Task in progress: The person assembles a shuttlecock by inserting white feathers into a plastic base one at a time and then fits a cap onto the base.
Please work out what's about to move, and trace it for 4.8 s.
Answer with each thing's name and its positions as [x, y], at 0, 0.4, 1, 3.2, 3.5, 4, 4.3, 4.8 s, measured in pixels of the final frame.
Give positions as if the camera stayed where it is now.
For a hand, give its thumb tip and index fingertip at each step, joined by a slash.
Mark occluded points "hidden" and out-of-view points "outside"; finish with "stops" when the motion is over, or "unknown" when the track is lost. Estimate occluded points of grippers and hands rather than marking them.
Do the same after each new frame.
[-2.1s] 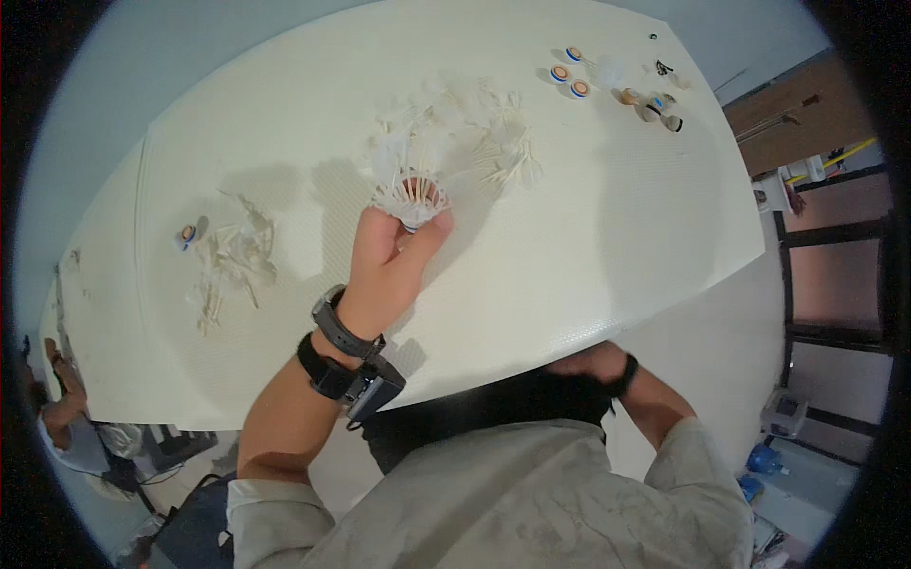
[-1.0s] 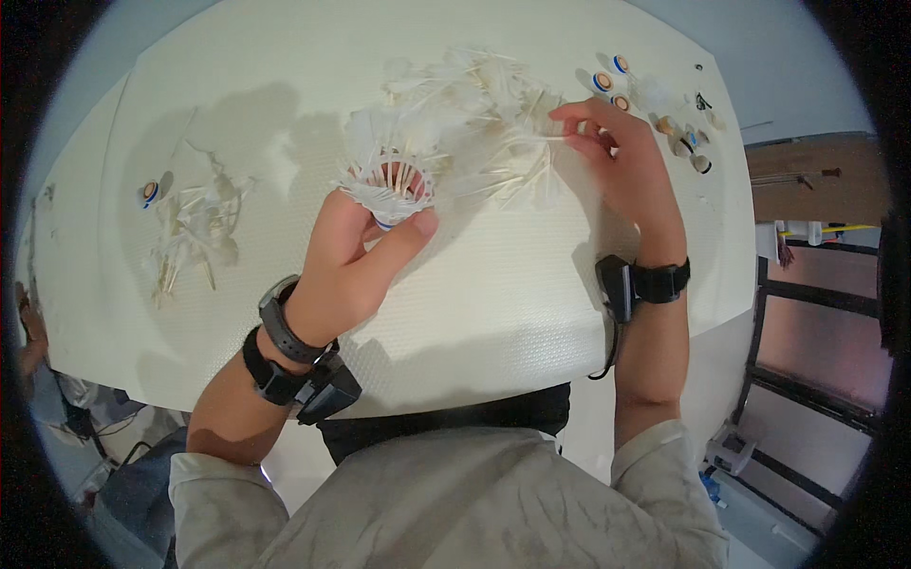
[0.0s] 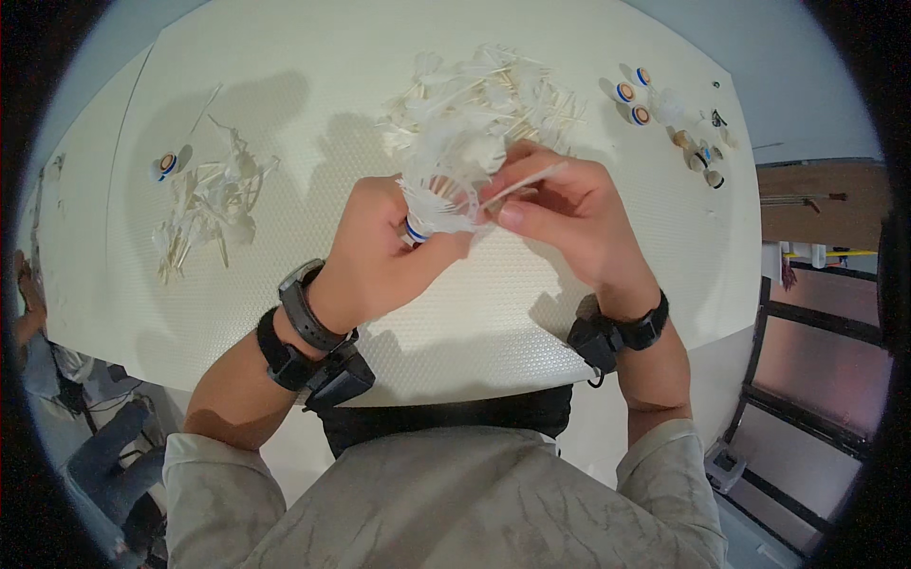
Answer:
feathered shuttlecock: [441, 199] [439, 203] [471, 220] [469, 234] [469, 235] [471, 240] [471, 238] [470, 231]
white feather: [524, 182] [556, 169] [555, 205] [530, 207] [528, 211] [524, 215] [517, 212] [511, 207]
left hand: [462, 234]/[469, 212] [458, 223]/[461, 206] [469, 232]/[474, 199] [480, 249]/[465, 215] [479, 248]/[467, 213] [480, 255]/[476, 209] [482, 259]/[477, 213] [473, 252]/[472, 206]
right hand: [496, 208]/[488, 203] [524, 191]/[522, 179] [533, 201]/[535, 189] [524, 217]/[537, 207] [521, 223]/[535, 205] [521, 229]/[532, 207] [517, 219]/[524, 211] [514, 217]/[525, 206]

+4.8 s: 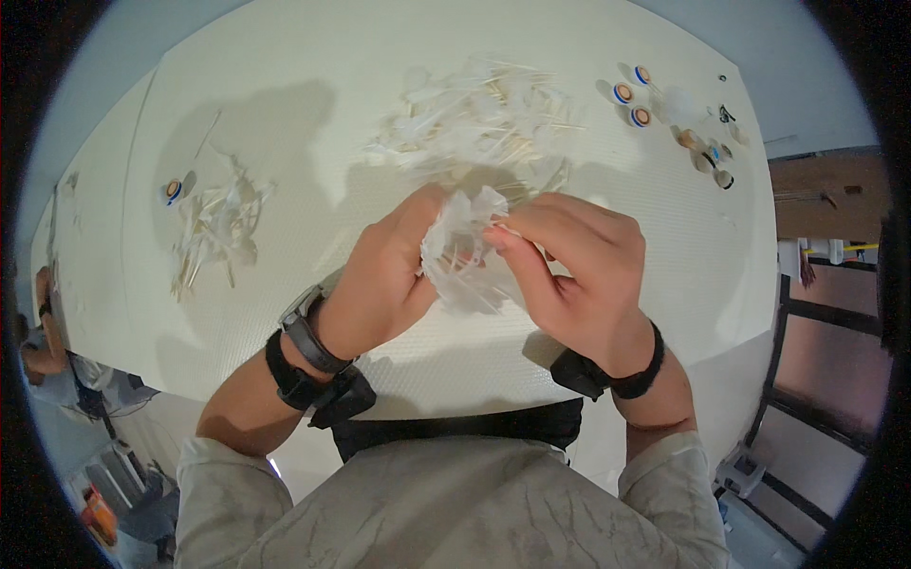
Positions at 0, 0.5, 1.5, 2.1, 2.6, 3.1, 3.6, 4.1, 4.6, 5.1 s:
feathered shuttlecock: [463, 249] [414, 207] [380, 190] [400, 226] [418, 227] [418, 230] [439, 236] [449, 232] [457, 245] [464, 251]
white feather: hidden hidden [546, 135] [547, 160] [508, 189] [520, 189] [536, 202] [525, 230] [520, 223] [505, 229]
left hand: [467, 271]/[463, 224] [419, 244]/[430, 211] [422, 213]/[417, 219] [440, 231]/[440, 220] [462, 250]/[453, 236] [440, 242]/[435, 228] [449, 253]/[460, 211] [455, 253]/[459, 216] [457, 258]/[463, 222] [460, 261]/[457, 222]
right hand: [499, 237]/[509, 226] [584, 168]/[580, 158] [562, 164]/[550, 145] [517, 195]/[515, 187] [481, 237]/[474, 226] [503, 204]/[510, 205] [526, 209]/[530, 189] [523, 232]/[524, 216] [504, 231]/[527, 222] [489, 239]/[515, 234]

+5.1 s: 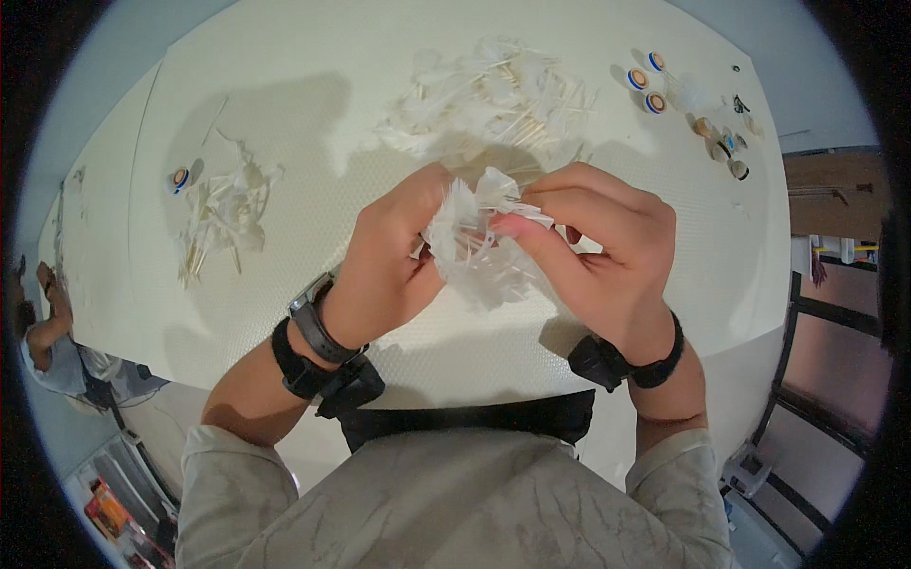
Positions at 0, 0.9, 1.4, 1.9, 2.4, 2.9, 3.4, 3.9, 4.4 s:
feathered shuttlecock: [477, 236] [478, 236] [426, 189] [437, 191] [437, 191] [430, 203] [461, 226] [465, 228] [474, 226]
white feather: hidden hidden hidden [565, 166] [538, 177] [523, 184] [549, 185] stops
left hand: [473, 246]/[470, 206] [454, 241]/[465, 190] [446, 228]/[447, 205] [455, 233]/[453, 207] [470, 236]/[469, 212] [464, 254]/[471, 227] [477, 246]/[476, 199] [479, 251]/[471, 210] [483, 256]/[470, 206]
right hand: [504, 223]/[530, 218] [506, 222]/[531, 220] [590, 166]/[585, 156] [595, 167]/[594, 157] [531, 188]/[520, 183] [514, 206]/[507, 198] [538, 199]/[532, 194] [532, 204]/[536, 196] [527, 213]/[540, 197]

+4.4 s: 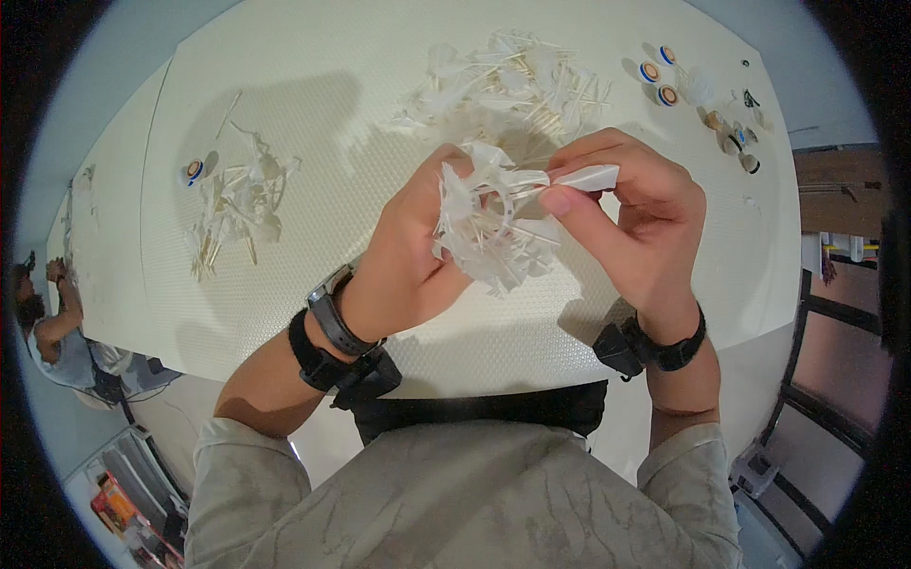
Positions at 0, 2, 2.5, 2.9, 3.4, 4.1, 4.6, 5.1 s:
feathered shuttlecock: [492, 216] [502, 236] [504, 237] [496, 230] [446, 194] [451, 196] [466, 206] [451, 205]
white feather: [567, 182] [543, 204] [536, 198] [537, 192] hidden hidden hidden hidden
white feather: hidden hidden hidden hidden hidden [590, 123] [544, 166] [543, 175]
left hand: [501, 246]/[489, 196] [503, 261]/[519, 211] [502, 252]/[498, 188] [488, 245]/[489, 188] [478, 223]/[475, 221] [488, 228]/[478, 220] [495, 238]/[496, 212] [488, 238]/[487, 226]
right hand: [546, 203]/[558, 187] [529, 222]/[548, 207] [551, 214]/[562, 205] [550, 212]/[552, 205] [598, 173]/[600, 157] [580, 149]/[578, 140] [529, 199]/[520, 185] [556, 164]/[548, 150]

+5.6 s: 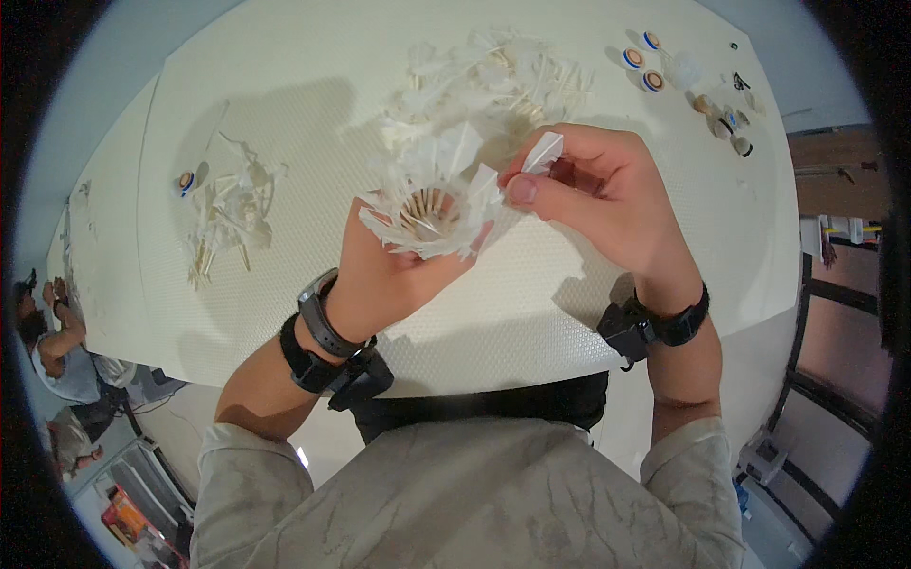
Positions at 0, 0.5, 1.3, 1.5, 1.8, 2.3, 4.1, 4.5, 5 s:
feathered shuttlecock: [428, 203] [426, 203] [479, 241] [481, 242] [491, 237] [488, 236] [494, 251] stops
white feather: [531, 166] [525, 157] [548, 173] [547, 177] [556, 182] [552, 193] [545, 210] [537, 221] [526, 219]
left hand: [482, 234]/[474, 217] [479, 232]/[471, 217] [485, 253]/[485, 206] [484, 250]/[484, 197] [490, 249]/[490, 186] [488, 248]/[492, 187] [484, 258]/[503, 198] stops
right hand: [512, 195]/[506, 181] [557, 128]/[538, 111] [548, 178]/[557, 173] [544, 183]/[554, 173] [550, 192]/[559, 179] [556, 204]/[552, 185] [584, 212]/[577, 194] [575, 228]/[564, 207] [562, 229]/[552, 211]

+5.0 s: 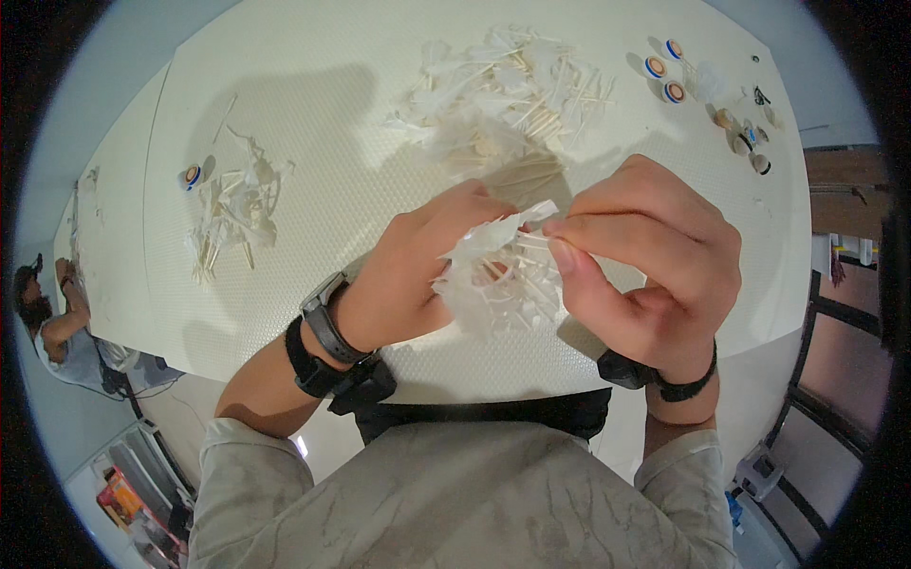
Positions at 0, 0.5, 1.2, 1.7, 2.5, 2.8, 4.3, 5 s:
feathered shuttlecock: [498, 266] [502, 264] [481, 234] outside outside stops
white plastic shuttlecock base frame: [705, 81] [705, 81] [705, 81] [705, 81] [705, 81] hidden [699, 86] [609, 108]
left hand: [489, 272]/[513, 213] [490, 267]/[516, 210] [485, 276]/[505, 240] [488, 260]/[512, 203] [485, 215]/[487, 209] [448, 163]/[454, 159] [460, 172]/[465, 167] [485, 192]/[470, 134]
right hand: [574, 248]/[566, 231] [571, 239]/[562, 223] [504, 294]/[483, 198] [699, 89]/[685, 50] [618, 90]/[608, 82] [665, 85]/[665, 64] [685, 102]/[695, 72] [614, 113]/[623, 73]

